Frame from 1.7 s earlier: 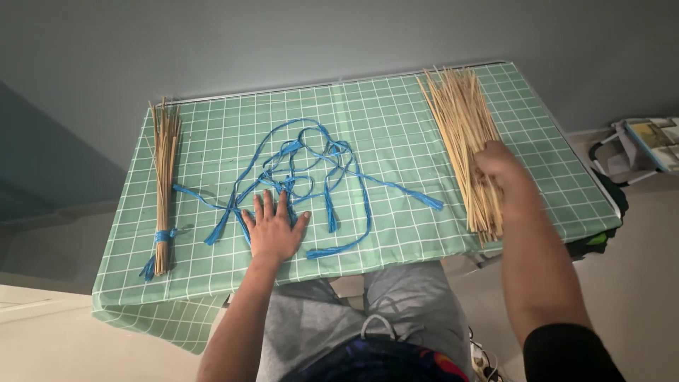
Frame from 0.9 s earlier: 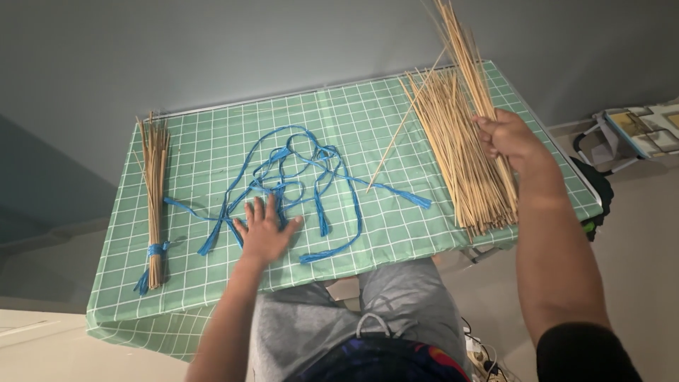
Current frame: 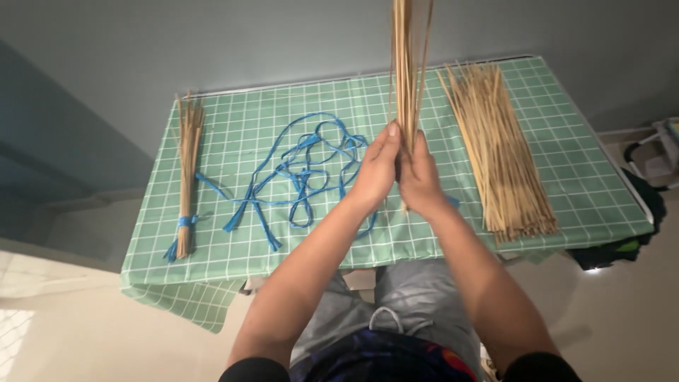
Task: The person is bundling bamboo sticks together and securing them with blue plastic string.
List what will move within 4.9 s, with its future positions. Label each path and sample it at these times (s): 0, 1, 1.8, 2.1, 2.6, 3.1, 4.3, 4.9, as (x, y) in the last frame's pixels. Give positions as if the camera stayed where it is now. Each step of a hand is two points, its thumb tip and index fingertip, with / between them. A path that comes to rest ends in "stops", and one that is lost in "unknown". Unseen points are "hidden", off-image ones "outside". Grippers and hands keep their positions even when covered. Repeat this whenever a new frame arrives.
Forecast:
bunch of loose bamboo sticks: (406, 101) (385, 96) (381, 108) (370, 111) (388, 103) (313, 144) (322, 154) (346, 106)
left hand: (403, 122)/(408, 117) (378, 158)/(365, 178) (376, 184)/(376, 194) (375, 196)/(367, 199) (374, 194)/(367, 194) (341, 188)/(355, 205) (352, 200)/(361, 211) (366, 154)/(378, 169)
right hand: (401, 146)/(401, 134) (354, 164)/(401, 104) (334, 147)/(334, 145) (331, 173)/(332, 165) (338, 158)/(340, 163) (472, 174)/(490, 168) (514, 134)/(494, 158) (393, 137)/(379, 159)

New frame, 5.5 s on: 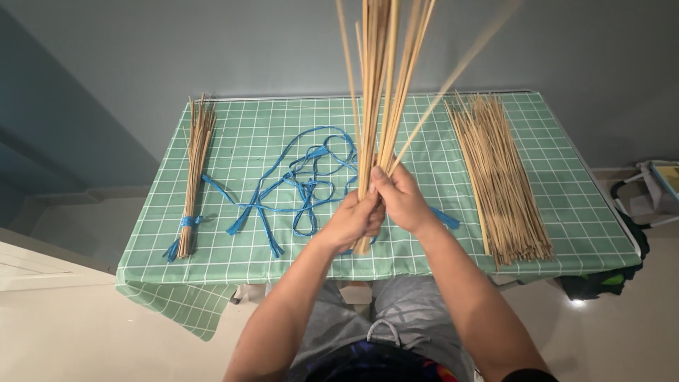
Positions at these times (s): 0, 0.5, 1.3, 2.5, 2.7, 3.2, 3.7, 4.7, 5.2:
bunch of loose bamboo sticks: (377, 127) (384, 129) (382, 132) (397, 132) (386, 128) (351, 171) (330, 170) (336, 165) (354, 147)
left hand: (375, 182)/(375, 210) (388, 202)/(386, 191) (377, 210)/(375, 206) (385, 216)/(383, 213) (376, 217)/(379, 215) (373, 213)/(367, 233) (357, 208)/(357, 229) (359, 210)/(365, 230) (378, 203)/(386, 215)
right hand: (372, 162)/(367, 173) (343, 178)/(344, 165) (340, 183)/(344, 180) (356, 164)/(357, 169) (352, 166)/(356, 165) (474, 212)/(484, 209) (483, 212)/(486, 217) (485, 194)/(480, 183) (402, 187)/(392, 189)

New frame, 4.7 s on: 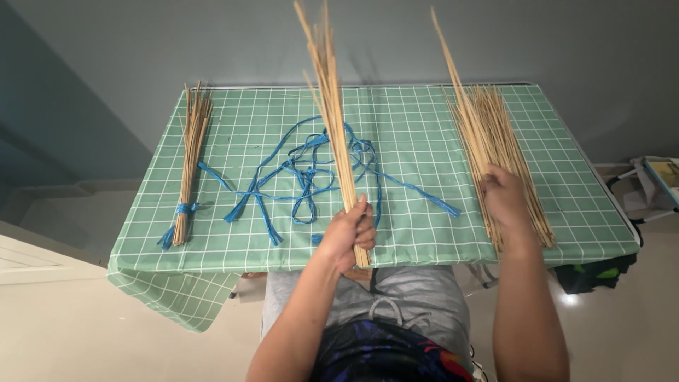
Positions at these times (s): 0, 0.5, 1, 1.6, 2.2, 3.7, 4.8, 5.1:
bunch of loose bamboo sticks: (339, 149) (358, 129) (370, 135) (430, 143) (405, 134) (403, 142) (340, 147) (342, 147)
left hand: (363, 194)/(369, 215) (382, 187)/(390, 200) (385, 199)/(386, 218) (403, 241)/(394, 249) (389, 210)/(389, 199) (387, 223)/(384, 220) (379, 198)/(364, 224) (382, 204)/(366, 228)
right hand: (490, 179)/(484, 169) (407, 170)/(397, 172) (385, 195)/(381, 191) (384, 181)/(398, 143) (353, 168)/(357, 148) (354, 189)/(356, 185) (483, 186)/(495, 184) (495, 202)/(505, 205)

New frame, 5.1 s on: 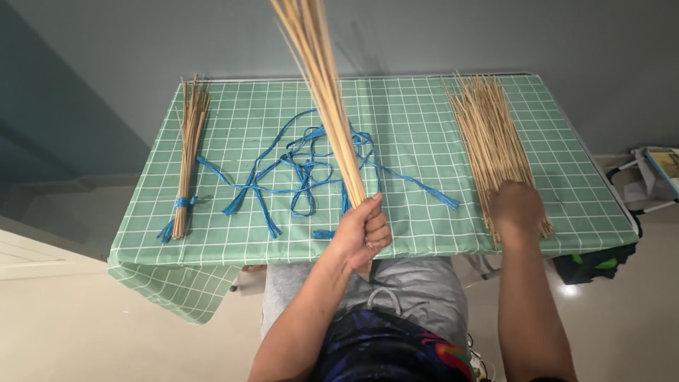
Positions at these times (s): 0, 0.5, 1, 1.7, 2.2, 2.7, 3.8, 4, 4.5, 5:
bunch of loose bamboo sticks: (338, 138) (345, 135) (346, 137) (362, 139) (378, 142) (409, 153) (431, 141) (446, 144) (439, 147) (436, 149)
left hand: (379, 194)/(364, 219) (382, 197)/(365, 221) (381, 196)/(366, 222) (384, 196)/(394, 214) (392, 203)/(397, 229) (401, 230)/(402, 240) (410, 216)/(401, 217) (416, 214)/(405, 223) stops
right hand: (494, 192)/(504, 196) (502, 192)/(497, 198) (499, 185)/(499, 176) (403, 198)/(399, 192) (386, 204)/(385, 201) (404, 179)/(397, 161) (374, 175)/(382, 156) (387, 170)/(389, 166) (382, 184)/(384, 181) (382, 186)/(384, 183)

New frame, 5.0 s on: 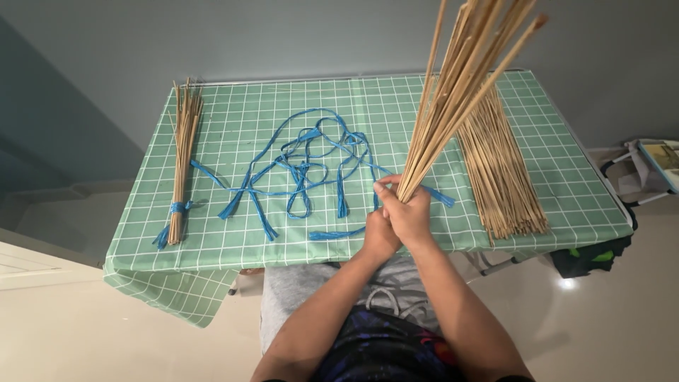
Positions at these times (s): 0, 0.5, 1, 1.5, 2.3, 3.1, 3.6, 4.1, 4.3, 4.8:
bunch of loose bamboo sticks: (430, 146) (439, 131) (419, 130) (371, 131) (446, 229) (412, 183) (369, 134) (367, 135) (370, 148) (358, 138)
left hand: (414, 217)/(405, 224) (414, 216)/(405, 222) (400, 220)/(391, 246) (372, 203)/(373, 230) (335, 258)/(321, 258) (322, 203)/(282, 162) (386, 141)/(388, 125) (382, 115)/(404, 123) (387, 115)/(406, 131) (369, 74)/(370, 99)
right hand: (376, 185)/(378, 182) (386, 166)/(387, 170) (375, 165)/(373, 188) (393, 176)/(438, 119) (415, 231)/(398, 227) (404, 204)/(398, 195) (338, 152)/(327, 151) (359, 136)/(357, 116) (346, 165)/(367, 129) (342, 187)/(347, 193)

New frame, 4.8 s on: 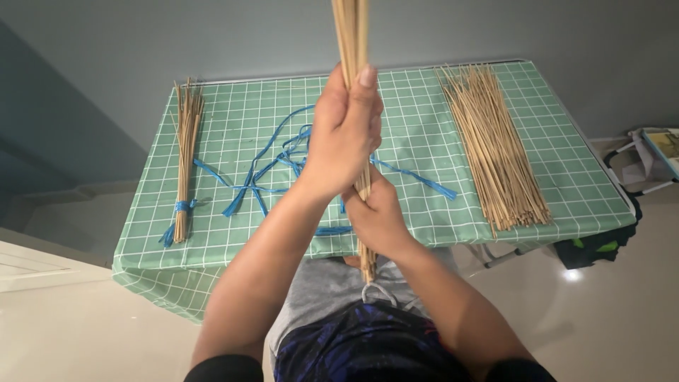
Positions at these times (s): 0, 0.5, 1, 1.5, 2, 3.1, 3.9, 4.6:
bunch of loose bamboo sticks: (359, 133) (360, 136) (305, 189) (326, 214) (353, 205) (349, 206) (241, 164) (214, 184)
blue plastic string: (333, 230) (333, 230) (372, 168) (391, 178) (365, 156) (350, 170) (355, 123) (375, 121)
left hand: (369, 69)/(370, 94) (389, 90)/(379, 108) (320, 185)/(317, 197) (341, 202)/(338, 218) (371, 192)/(368, 206) (371, 190)/(374, 182) (246, 139)/(252, 122) (217, 159)/(221, 150)
right hand: (344, 182)/(350, 188) (322, 190)/(329, 219) (369, 228)/(361, 222) (412, 149)/(407, 142) (384, 158)/(384, 156) (373, 180)/(383, 154) (422, 104)/(419, 106) (486, 91)/(470, 103)

